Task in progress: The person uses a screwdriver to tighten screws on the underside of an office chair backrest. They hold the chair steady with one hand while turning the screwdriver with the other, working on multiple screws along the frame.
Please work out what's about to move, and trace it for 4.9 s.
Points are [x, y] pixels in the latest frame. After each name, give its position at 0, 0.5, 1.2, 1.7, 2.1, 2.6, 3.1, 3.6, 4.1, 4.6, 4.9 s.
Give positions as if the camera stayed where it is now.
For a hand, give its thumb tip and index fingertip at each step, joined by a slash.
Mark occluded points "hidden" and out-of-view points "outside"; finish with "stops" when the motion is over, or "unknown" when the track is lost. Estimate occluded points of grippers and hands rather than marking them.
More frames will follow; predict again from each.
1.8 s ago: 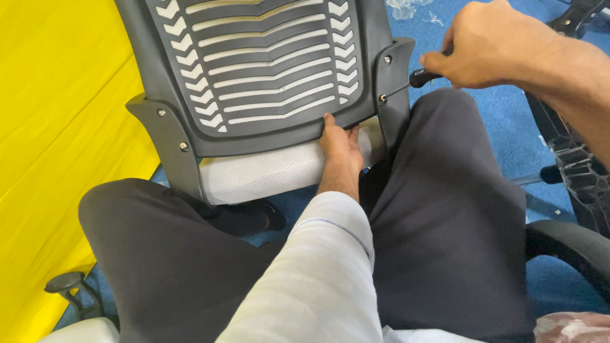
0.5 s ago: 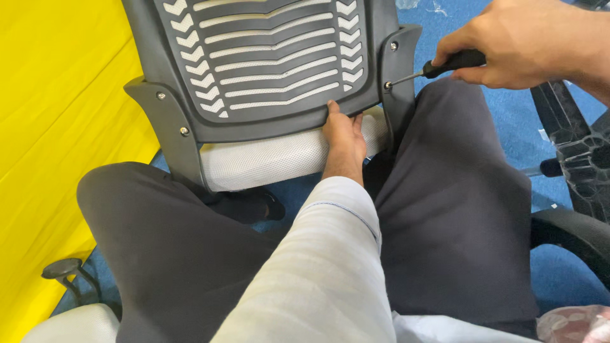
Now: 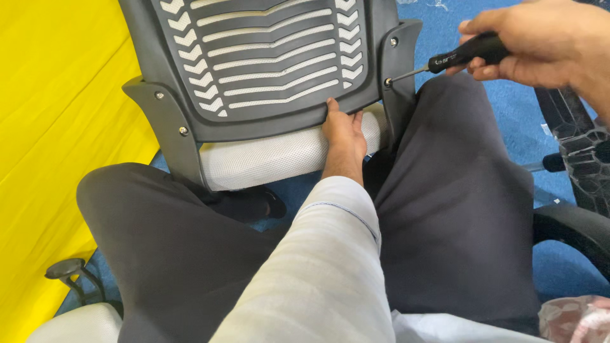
black-handled screwdriver: [446, 62] [436, 61] [438, 56] [442, 73] [430, 65] [436, 61] [434, 60] [425, 62] [429, 60] [441, 58] [445, 59]
right hand: [464, 19]/[461, 46] [454, 69]/[454, 46] [449, 58]/[448, 40] [463, 82]/[456, 48] [444, 66]/[446, 50] [456, 62]/[463, 29] [446, 66]/[438, 52] [431, 55]/[441, 35] [441, 65]/[440, 46] [455, 50]/[462, 40] [474, 63]/[469, 26]

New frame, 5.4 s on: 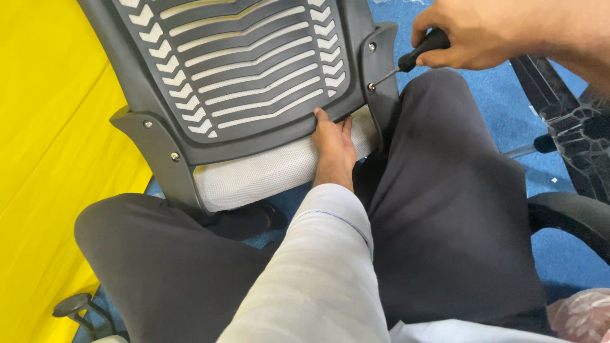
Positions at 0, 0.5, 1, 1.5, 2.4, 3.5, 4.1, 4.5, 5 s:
right hand: [428, 60]/[426, 37] [431, 57]/[420, 32] [421, 63]/[417, 45] [428, 63]/[418, 27] [413, 57]/[424, 44] [406, 50]/[417, 34] [431, 65]/[424, 45] [413, 70]/[411, 51] [423, 71]/[426, 34]

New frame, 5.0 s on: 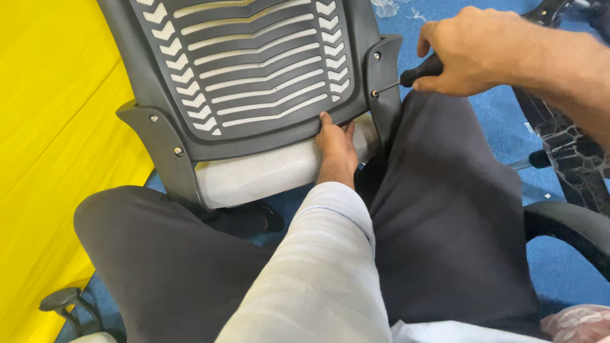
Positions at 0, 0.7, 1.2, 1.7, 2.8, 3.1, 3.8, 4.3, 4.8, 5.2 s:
black-handled screwdriver: [413, 76] [413, 72] [418, 72] [414, 78] [412, 86] [412, 86] [414, 84] [425, 75] [410, 83] [404, 84]
right hand: [428, 82]/[432, 48] [429, 73]/[426, 54] [437, 81]/[435, 54] [429, 86]/[427, 63] [428, 90]/[425, 75] [424, 89]/[432, 67] [430, 89]/[440, 73] [435, 49]/[435, 72] [415, 75]/[431, 77] [410, 84]/[422, 74]

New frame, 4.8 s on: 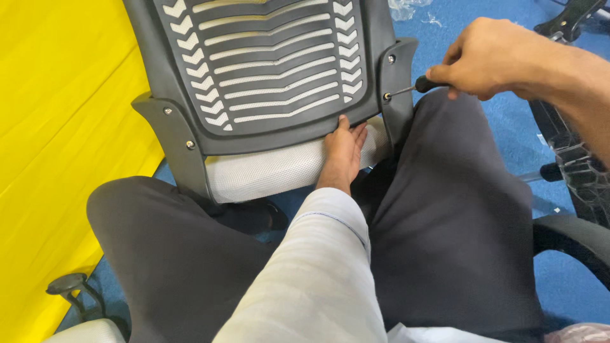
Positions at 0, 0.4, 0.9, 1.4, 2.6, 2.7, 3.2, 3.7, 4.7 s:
right hand: [431, 76]/[447, 79] [426, 85]/[438, 75] [421, 80]/[438, 59] [423, 82]/[437, 65] [452, 90]/[447, 57] [456, 83]/[448, 57] [448, 77]/[456, 59] [450, 85]/[455, 64] [444, 71]/[441, 46]

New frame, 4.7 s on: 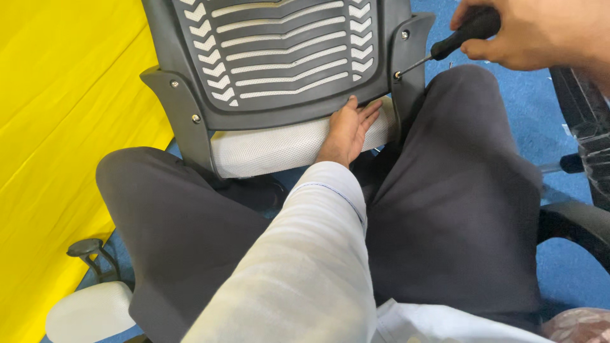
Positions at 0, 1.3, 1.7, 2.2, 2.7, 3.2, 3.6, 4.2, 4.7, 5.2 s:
black-handled screwdriver: [445, 48] [439, 48] [433, 51] [443, 57] [435, 57] [439, 56] [438, 53] [433, 53] [447, 58] [438, 63]
left hand: [351, 97]/[360, 102] [350, 95]/[361, 101] [349, 95]/[359, 100] [352, 94]/[362, 100] [351, 93]/[361, 98] [349, 93]/[358, 98] [341, 93]/[356, 98] stops
right hand: [462, 46]/[461, 19] [462, 48]/[464, 23] [447, 50]/[455, 26] [463, 58]/[459, 33] [447, 59]/[448, 36] [461, 63]/[461, 28] [449, 55]/[447, 35] [441, 49]/[449, 35] [465, 61]/[471, 38] [455, 67]/[457, 45]

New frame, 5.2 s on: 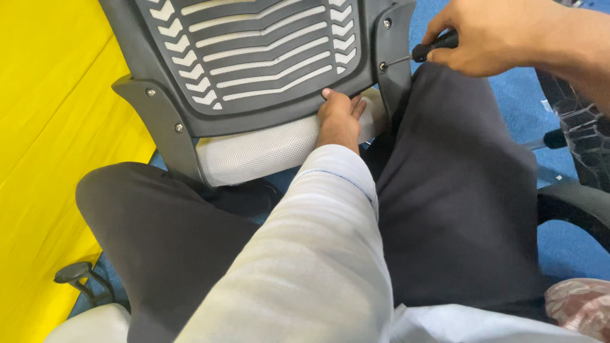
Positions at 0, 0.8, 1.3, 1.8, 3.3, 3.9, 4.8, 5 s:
black-handled screwdriver: [423, 51] [435, 54] [432, 55] [434, 52] [325, 93] [297, 97] [290, 96] [290, 94]
left hand: [325, 89]/[344, 100] [326, 82]/[342, 100] [326, 82]/[342, 102] [322, 83]/[339, 102] [289, 120]/[262, 96] [288, 120]/[263, 94] [276, 112]/[272, 101] [278, 111]/[271, 98]
right hand: [440, 54]/[440, 32] [450, 45]/[460, 44] [455, 62]/[447, 40] [448, 30]/[451, 37] [336, 105]/[344, 97] [307, 115]/[300, 83] [311, 111]/[298, 86] [315, 113]/[305, 86]

